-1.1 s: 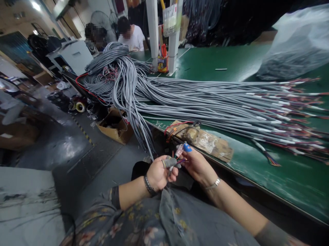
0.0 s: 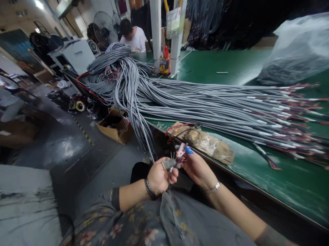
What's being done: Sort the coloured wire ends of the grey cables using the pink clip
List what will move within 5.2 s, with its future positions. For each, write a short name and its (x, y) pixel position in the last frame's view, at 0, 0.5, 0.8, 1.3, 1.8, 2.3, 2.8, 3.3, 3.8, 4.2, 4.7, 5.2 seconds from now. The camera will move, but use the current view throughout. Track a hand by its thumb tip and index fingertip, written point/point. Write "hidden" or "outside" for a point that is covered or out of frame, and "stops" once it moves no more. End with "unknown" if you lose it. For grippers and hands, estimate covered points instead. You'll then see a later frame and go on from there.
grey cable with coloured wire ends: (171, 168) (171, 168) (172, 169) (170, 171) (170, 169) (171, 167) (171, 168) (170, 173) (170, 175) (171, 174) (171, 175) (169, 172)
left hand: (175, 159)/(172, 164) (176, 156)/(173, 163) (178, 159)/(174, 164) (175, 164)/(171, 169) (174, 160)/(171, 164) (176, 158)/(173, 164) (176, 160)/(173, 165) (179, 168)/(174, 173) (182, 172)/(175, 175) (181, 169)/(175, 175) (181, 172)/(176, 177) (178, 167)/(174, 173)
right hand: (186, 147)/(180, 152) (186, 146)/(179, 151) (186, 146)/(179, 150) (190, 149)/(181, 155) (186, 146)/(178, 151) (187, 146)/(176, 152) (190, 144)/(179, 150) (179, 167)/(178, 168) (185, 173)/(179, 168) (181, 168)/(181, 169) (181, 166)/(180, 170) (175, 166)/(177, 169)

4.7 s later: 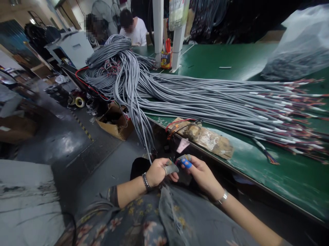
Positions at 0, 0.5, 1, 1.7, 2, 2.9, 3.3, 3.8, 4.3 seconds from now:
grey cable with coloured wire ends: (171, 169) (169, 166) (167, 165) (167, 164) (171, 162) (170, 160) (171, 160) (173, 160) (170, 163)
left hand: (181, 167)/(175, 171) (178, 161)/(173, 167) (175, 159)/(170, 165) (174, 160)/(169, 167) (180, 159)/(174, 163) (179, 158)/(174, 161) (180, 156)/(174, 162) (180, 154)/(176, 160) (179, 157)/(173, 162)
right hand: (181, 160)/(180, 164) (175, 160)/(176, 164) (174, 159)/(177, 162) (190, 147)/(186, 154) (187, 141)/(179, 149) (191, 138)/(178, 145) (185, 143)/(179, 146) (187, 140)/(176, 145) (189, 140)/(179, 146)

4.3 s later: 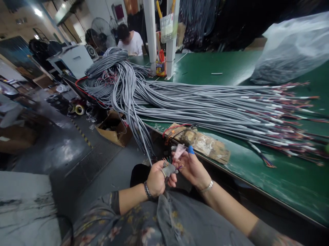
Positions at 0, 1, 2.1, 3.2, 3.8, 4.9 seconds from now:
grey cable with coloured wire ends: (168, 169) (168, 167) (166, 166) (166, 166) (167, 166) (171, 177)
left hand: (176, 163)/(171, 169) (173, 160)/(170, 164) (172, 159)/(169, 166) (173, 161)/(170, 166) (174, 160)/(172, 165) (183, 178)/(176, 179)
right hand: (186, 145)/(177, 152) (186, 147)/(175, 150) (186, 147)/(176, 153) (183, 147)/(177, 150) (184, 147)/(176, 151) (175, 168)/(180, 174)

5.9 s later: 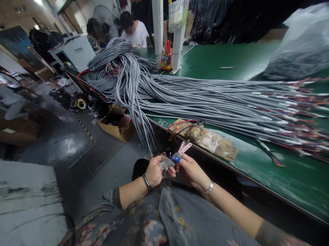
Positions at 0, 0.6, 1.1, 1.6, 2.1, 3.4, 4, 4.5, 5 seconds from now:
left hand: (172, 159)/(171, 165) (176, 162)/(171, 166) (171, 157)/(168, 161) (174, 160)/(170, 165) (174, 159)/(170, 164) (178, 164)/(173, 168) stops
right hand: (172, 155)/(177, 162) (171, 160)/(174, 161) (175, 157)/(179, 162) (172, 159)/(175, 162) (172, 159)/(176, 161) (175, 161)/(176, 163) (173, 159)/(176, 163) (181, 155)/(179, 161) (174, 160)/(176, 162)

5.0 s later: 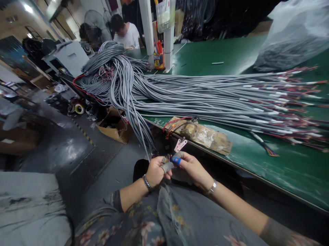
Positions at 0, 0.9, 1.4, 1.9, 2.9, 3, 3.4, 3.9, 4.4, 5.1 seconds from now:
grey cable with coloured wire ends: (168, 165) (164, 162) (170, 158) stops
left hand: (176, 163)/(171, 167) (170, 158)/(168, 164) (178, 154)/(175, 159) (177, 155)/(174, 159) (174, 153)/(172, 159) (174, 153)/(172, 159) (175, 154)/(171, 160) (173, 159)/(172, 161) stops
right hand: (171, 159)/(174, 161) (180, 149)/(177, 154) (184, 138)/(178, 146) (183, 138)/(179, 146) (187, 140)/(178, 148) (186, 139)/(176, 145) (185, 138)/(175, 143) (182, 141)/(175, 145) (183, 139)/(178, 144) (182, 140)/(177, 141)

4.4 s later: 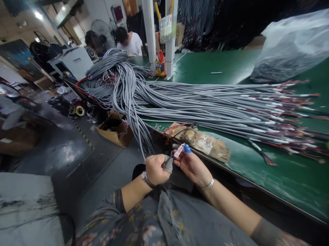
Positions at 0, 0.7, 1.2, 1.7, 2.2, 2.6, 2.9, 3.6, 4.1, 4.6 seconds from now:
grey cable with coloured wire ends: (168, 162) (169, 163) (164, 160) (166, 158) (168, 159) (167, 162) (166, 179) (160, 171) (160, 171) hidden
left hand: (170, 162)/(169, 167) (173, 163)/(171, 168) (168, 160)/(168, 164) (169, 156)/(168, 154) (171, 156)/(171, 156) (171, 160)/(170, 160) (168, 170)/(167, 160) (161, 124)/(162, 117) (158, 121)/(162, 117) (158, 120)/(163, 116)
right hand: (183, 145)/(178, 149) (182, 146)/(177, 147) (188, 151)/(177, 154) (183, 147)/(177, 151) (184, 147)/(177, 147) (189, 148)/(178, 149) (192, 157)/(186, 158) (221, 151)/(214, 148) (219, 148)/(217, 153) (218, 149)/(219, 155)

